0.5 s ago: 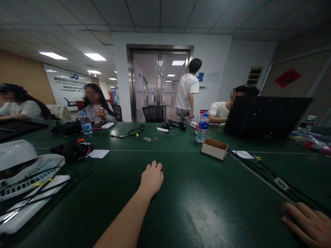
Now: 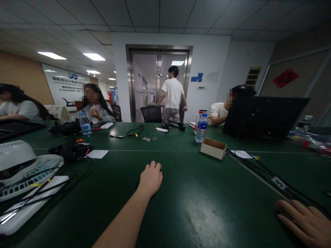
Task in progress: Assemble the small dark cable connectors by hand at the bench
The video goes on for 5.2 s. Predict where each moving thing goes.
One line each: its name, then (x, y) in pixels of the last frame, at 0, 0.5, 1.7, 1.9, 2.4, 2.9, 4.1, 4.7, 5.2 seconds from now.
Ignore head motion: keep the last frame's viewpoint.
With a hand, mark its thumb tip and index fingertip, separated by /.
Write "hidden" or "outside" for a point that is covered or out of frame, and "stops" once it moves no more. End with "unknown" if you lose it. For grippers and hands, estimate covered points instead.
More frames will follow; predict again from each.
black cable connector with metal tip: hidden (162, 170) (166, 169) (168, 171) stops
left hand: (161, 173)/(163, 170) (163, 173)/(165, 170) (168, 166)/(166, 162) (168, 166)/(167, 162) (165, 165)/(164, 160) (167, 167)/(165, 163) (164, 164)/(163, 166) stops

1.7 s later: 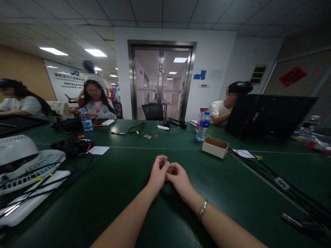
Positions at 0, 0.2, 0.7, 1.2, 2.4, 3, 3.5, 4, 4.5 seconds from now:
left hand: (168, 164)/(167, 159) (169, 164)/(167, 159) (166, 162)/(165, 157) (168, 164)/(166, 160) (165, 162)/(164, 164) (165, 163)/(165, 162) (166, 162)/(164, 164) (166, 162)/(164, 165) (166, 162)/(161, 168)

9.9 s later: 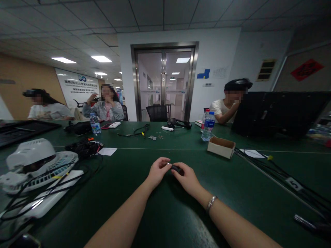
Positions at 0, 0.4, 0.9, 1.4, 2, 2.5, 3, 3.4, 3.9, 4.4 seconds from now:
left hand: (172, 166)/(170, 161) (171, 166)/(170, 161) (171, 166)/(170, 161) (170, 162)/(166, 155) (169, 163)/(168, 165) (169, 164)/(168, 164) (169, 164)/(167, 163) (168, 164)/(167, 163) (169, 163)/(167, 165) (168, 163)/(168, 161)

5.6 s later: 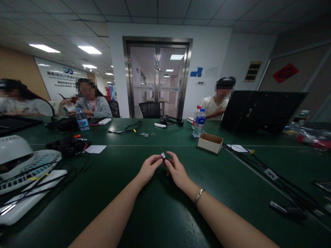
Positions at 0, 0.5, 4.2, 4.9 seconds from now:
black cable connector with metal tip: (288, 211) (288, 211) (169, 172) (168, 170)
black cable connector with metal tip: (165, 160) (155, 158) (40, 208) (40, 208)
left hand: (163, 160)/(164, 158) (159, 157)/(157, 158) (92, 193)/(102, 180) (165, 175)/(164, 174)
right hand: (166, 161)/(166, 153) (167, 161)/(166, 154) (166, 172)/(161, 167) (171, 174)/(164, 168)

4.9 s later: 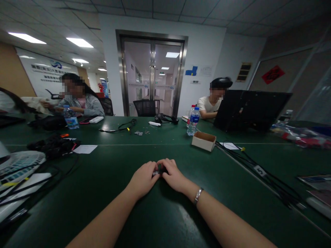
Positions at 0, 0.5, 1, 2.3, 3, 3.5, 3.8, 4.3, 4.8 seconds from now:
left hand: (158, 174)/(157, 173) (158, 170)/(157, 167) (153, 162)/(157, 163) (155, 166)/(157, 164) (155, 164)/(156, 165) (155, 164)/(156, 165) (156, 165)/(156, 164) stops
right hand: (164, 174)/(157, 168) (163, 171)/(162, 155) (161, 172)/(157, 166) stops

